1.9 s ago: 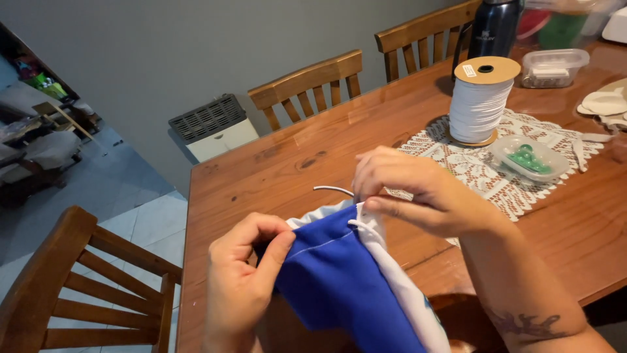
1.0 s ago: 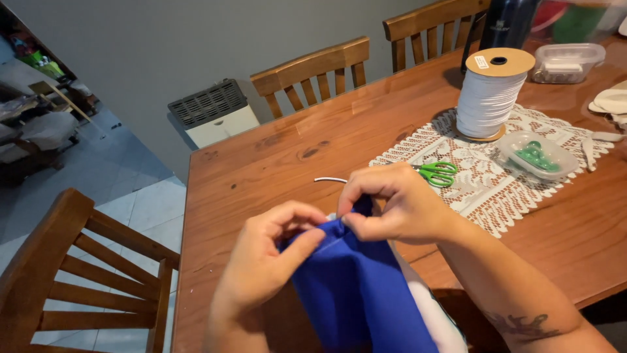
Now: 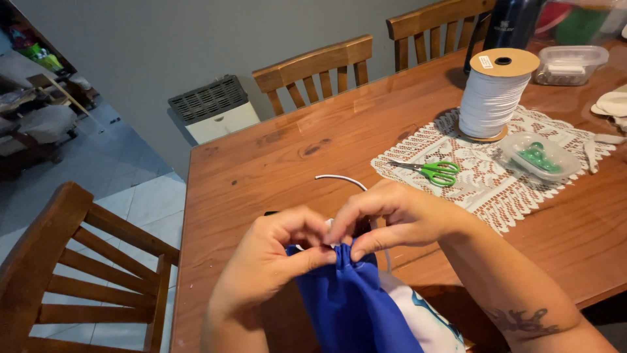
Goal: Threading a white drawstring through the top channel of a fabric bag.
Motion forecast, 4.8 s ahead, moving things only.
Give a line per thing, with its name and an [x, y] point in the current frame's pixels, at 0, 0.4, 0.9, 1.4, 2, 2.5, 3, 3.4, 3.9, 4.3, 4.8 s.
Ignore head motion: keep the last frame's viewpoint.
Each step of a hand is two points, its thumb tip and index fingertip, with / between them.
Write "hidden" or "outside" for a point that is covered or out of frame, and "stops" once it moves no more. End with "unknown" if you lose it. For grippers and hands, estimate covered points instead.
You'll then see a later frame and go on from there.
blue and white Spider-Man fabric bag: [364, 306] [364, 299] [359, 281] [376, 291] [370, 293] [372, 298] [380, 298] [375, 295] [361, 287] [379, 277] [371, 305]
white drawstring cord: [351, 180] [347, 178] [343, 177] [403, 232] [418, 261] [417, 259] [417, 256] [416, 259] [409, 248] [335, 188] [332, 193]
left hand: [336, 256]/[329, 247] [328, 242]/[332, 232] [306, 230]/[300, 247] [324, 229]/[322, 241] [334, 233]/[322, 216] [334, 250]/[299, 233] [326, 236]/[321, 233] [327, 235]/[327, 224] [307, 221]/[304, 234] [299, 234]/[298, 241] [345, 264]/[309, 228]
right hand: [354, 258]/[334, 247] [352, 237]/[342, 233] [371, 209]/[363, 192] [354, 219]/[334, 208] [338, 228]/[335, 229] [338, 235]/[317, 229] [341, 229]/[328, 228] [347, 225]/[333, 226] [357, 210]/[345, 195] [370, 166]/[362, 162] [335, 252]/[314, 238]

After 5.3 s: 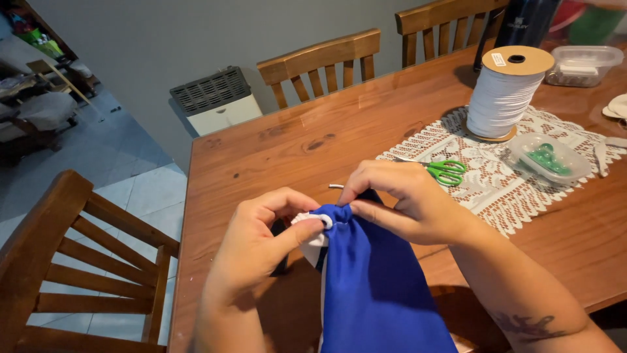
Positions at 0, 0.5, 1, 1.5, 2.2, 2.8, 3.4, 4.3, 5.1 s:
blue and white Spider-Man fabric bag: [374, 289] [367, 290] [364, 295] [381, 297] [384, 267] [366, 304] [368, 305] [354, 300] [359, 293]
white drawstring cord: [337, 186] [338, 187] [406, 258] [343, 187] [350, 177] [298, 298] [299, 292] [296, 285] [296, 276]
left hand: [324, 222]/[324, 220] [316, 226]/[320, 221] [317, 234]/[331, 230] [334, 242]/[338, 222] [245, 234]/[250, 247] [333, 231]/[331, 236] [342, 246]/[328, 227] [331, 224]/[328, 228] [327, 212]/[330, 205]
right hand: [350, 205]/[347, 206] [350, 213]/[347, 213] [347, 222]/[345, 226] [360, 226]/[345, 227] [433, 166]/[433, 147] [355, 214]/[338, 220] [352, 237]/[330, 222] [343, 217]/[341, 217] [344, 202]/[339, 197]

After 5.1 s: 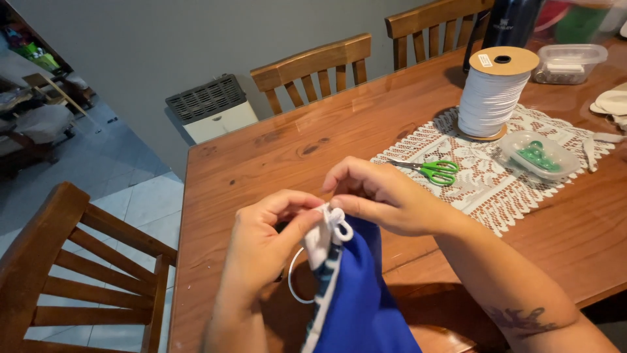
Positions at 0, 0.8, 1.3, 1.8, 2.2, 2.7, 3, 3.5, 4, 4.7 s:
blue and white Spider-Man fabric bag: [353, 294] [360, 299] [344, 272] [346, 277] [347, 293] [336, 307] [335, 310] [348, 307] [340, 255] [344, 301]
white drawstring cord: [291, 279] [370, 246] [382, 258] [381, 255] [355, 263] [321, 272] [300, 278] [304, 287] [296, 299] [283, 317]
left hand: [320, 215]/[322, 208] [320, 215]/[314, 206] [317, 219]/[318, 219] [317, 250]/[306, 227] [332, 234]/[327, 223] [331, 251]/[309, 233] [332, 252]/[331, 241] [339, 247]/[335, 250] [234, 249]/[233, 257] [334, 234]/[326, 236]
right hand: [336, 205]/[331, 200] [336, 217]/[337, 215] [337, 211]/[335, 208] [341, 236]/[317, 209] [342, 223]/[342, 222] [343, 259]/[317, 241] [351, 252]/[351, 253] [348, 229]/[350, 233] [433, 156]/[423, 137] [347, 238]/[342, 227]

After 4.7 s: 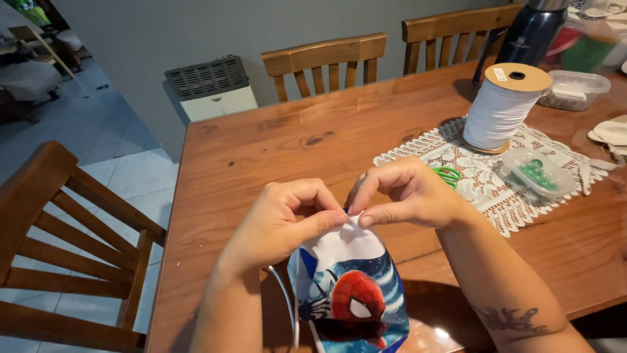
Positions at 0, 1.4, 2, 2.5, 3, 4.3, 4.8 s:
blue and white Spider-Man fabric bag: [351, 289] [343, 283] [356, 268] [376, 272] [375, 294] [364, 293] [363, 297]
white drawstring cord: [288, 299] [286, 283] [274, 270] [304, 268] [315, 271] [302, 270] [314, 278]
left hand: [347, 222]/[338, 223] [334, 212]/[335, 215] [297, 207]/[295, 215] [326, 213]/[325, 222] [356, 240]/[344, 217] [346, 216]/[348, 210] [351, 227]/[345, 203]
right hand: [361, 227]/[356, 215] [360, 210]/[349, 203] [413, 178]/[406, 159] [397, 138]/[378, 139] [353, 241]/[342, 222] [364, 203]/[358, 203] [361, 214]/[350, 215]

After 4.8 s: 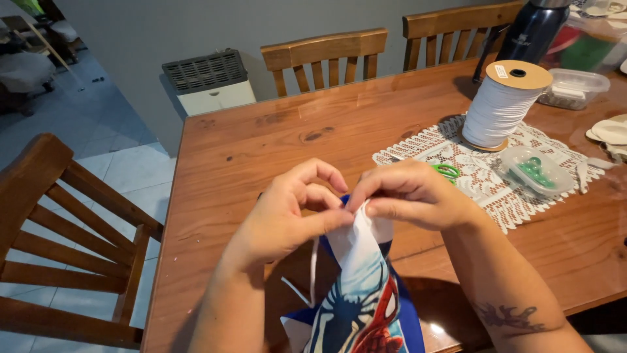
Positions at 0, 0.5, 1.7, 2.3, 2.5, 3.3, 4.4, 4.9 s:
blue and white Spider-Man fabric bag: [362, 292] [353, 294] [389, 263] [399, 255] [387, 284] [390, 295] [371, 287] [387, 278]
white drawstring cord: [313, 273] [292, 265] [271, 286] [275, 281] [311, 280] [326, 292] [314, 259] [337, 259]
left hand: [352, 222]/[345, 198] [352, 229]/[340, 192] [306, 232]/[303, 240] [308, 210]/[305, 223] [340, 203]/[331, 216] [357, 233]/[348, 226] [350, 198]/[362, 202] [346, 198]/[353, 198]
right hand: [362, 209]/[350, 210] [355, 225]/[333, 215] [451, 150]/[455, 126] [453, 144]/[446, 134] [384, 179]/[360, 165] [370, 232]/[343, 209] [379, 230]/[379, 223] [379, 192]/[375, 190]

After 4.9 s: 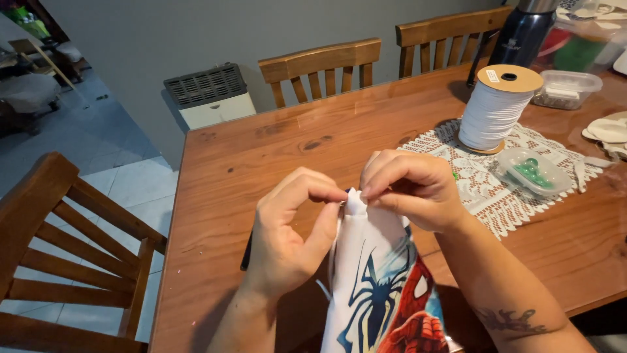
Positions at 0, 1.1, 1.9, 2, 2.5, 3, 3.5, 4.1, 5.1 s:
blue and white Spider-Man fabric bag: [380, 282] [353, 268] [369, 276] [369, 275] [352, 172] [344, 188] [352, 183] stops
white drawstring cord: [331, 265] [258, 221] [275, 213] [275, 212] [234, 136] [333, 259] [325, 258] [326, 253] [329, 259]
left hand: [337, 205]/[344, 205] [226, 208]/[227, 217] [237, 220]/[240, 227] [236, 220]/[240, 227] [188, 156]/[191, 164] [307, 274]/[303, 274] [320, 254]/[321, 258] [318, 250]/[323, 251] [316, 254]/[309, 241]
right hand: [370, 199]/[367, 196] [408, 174]/[415, 176] [408, 188]/[415, 187] [408, 187]/[416, 186] [387, 90]/[402, 80] [422, 183]/[413, 175] [326, 255]/[321, 248] [329, 251]/[326, 247] [337, 245]/[340, 238]

